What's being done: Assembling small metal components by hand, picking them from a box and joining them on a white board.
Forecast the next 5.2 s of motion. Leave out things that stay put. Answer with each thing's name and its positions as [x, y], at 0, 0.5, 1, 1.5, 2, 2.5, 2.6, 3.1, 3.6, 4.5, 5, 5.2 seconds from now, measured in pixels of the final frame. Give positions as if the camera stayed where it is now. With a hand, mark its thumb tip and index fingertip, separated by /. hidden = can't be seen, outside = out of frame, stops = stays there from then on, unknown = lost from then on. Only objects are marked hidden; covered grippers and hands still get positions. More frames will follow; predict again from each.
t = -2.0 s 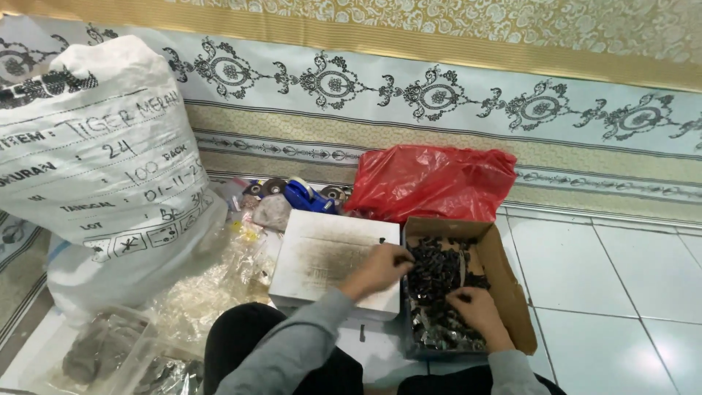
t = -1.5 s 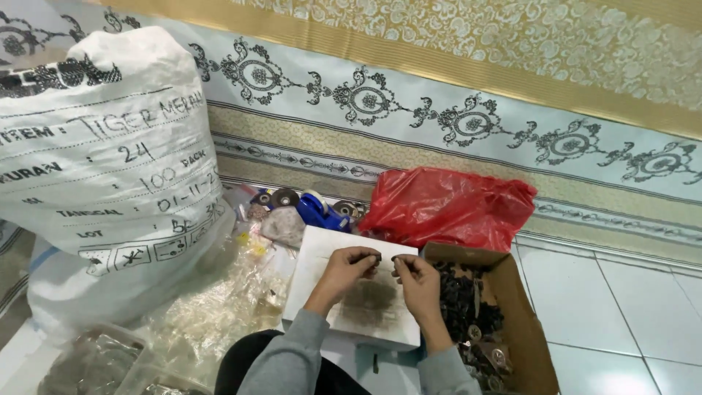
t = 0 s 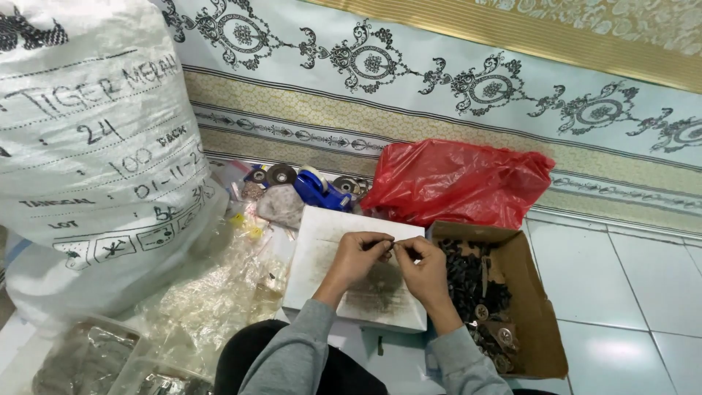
small black component: hidden hidden hidden hidden hidden hidden hidden hidden hidden [442, 278] [428, 274] [423, 272]
left hand: [387, 243]/[390, 238] [382, 241]/[386, 229] [379, 243]/[385, 236] [381, 243]/[385, 235] [412, 258]/[415, 247] [460, 288]/[459, 294] [457, 284]/[457, 290] [452, 291]/[454, 288] [474, 297]/[465, 292] [438, 275]/[442, 272] [421, 277]/[424, 270] [418, 273]/[422, 266]
right hand: [396, 245]/[393, 246] [404, 239]/[402, 234] [403, 250]/[404, 248] [406, 251]/[406, 241] [479, 303]/[480, 296] [465, 325]/[464, 324] [465, 323]/[466, 323] [463, 312]/[462, 315] [478, 300]/[475, 301] [486, 301]/[477, 298] [434, 278]/[429, 278] [436, 274]/[431, 274]

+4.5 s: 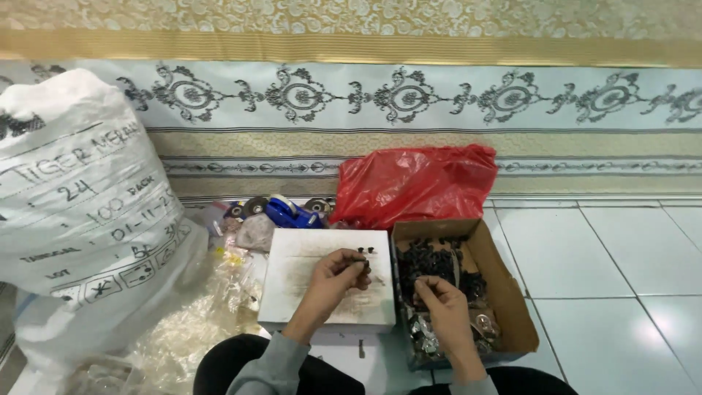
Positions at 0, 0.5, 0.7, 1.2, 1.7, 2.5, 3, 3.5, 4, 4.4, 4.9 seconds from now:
small black component: [365, 266] [354, 264] [351, 264] [350, 264] [354, 271] [337, 246] [333, 250] [355, 252] stops
left hand: [363, 264]/[367, 262] [348, 269]/[351, 262] [345, 266]/[349, 259] [346, 266]/[349, 260] [348, 271]/[352, 266] [333, 247]/[336, 242] [313, 247]/[318, 239] [319, 248]/[323, 240] [324, 247]/[329, 240] [368, 275]/[371, 267] [427, 299]/[430, 303]
right hand: [417, 282]/[412, 282] [359, 267]/[358, 268] [363, 264]/[361, 265] [361, 266]/[361, 266] [358, 272]/[358, 275] [337, 249]/[340, 247] [349, 253]/[347, 249] [356, 257]/[355, 253] [395, 256]/[394, 250] [464, 326]/[471, 322] [462, 309]/[458, 301]

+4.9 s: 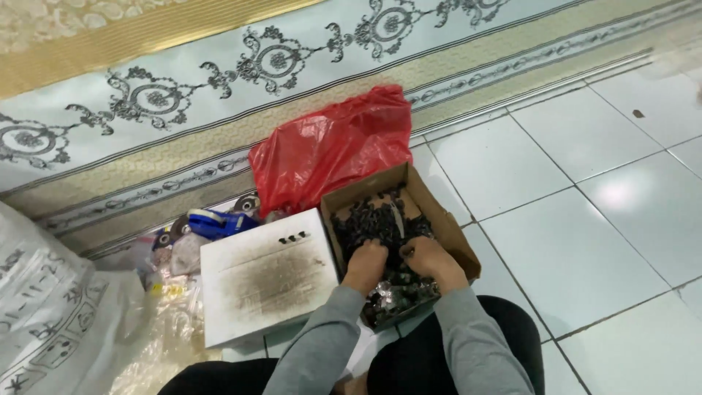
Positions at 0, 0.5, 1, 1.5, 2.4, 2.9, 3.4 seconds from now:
left hand: [373, 258]/[377, 260] [385, 247]/[383, 239] [396, 253]/[395, 247] [391, 249]/[391, 249] [289, 271]/[297, 263] [285, 272]/[292, 264] [282, 277]/[289, 268]
right hand: [406, 257]/[404, 249] [404, 247]/[403, 244] [406, 250]/[406, 252] [412, 243]/[412, 242] [309, 269]/[310, 268] [296, 271]/[296, 270] [288, 274]/[289, 279]

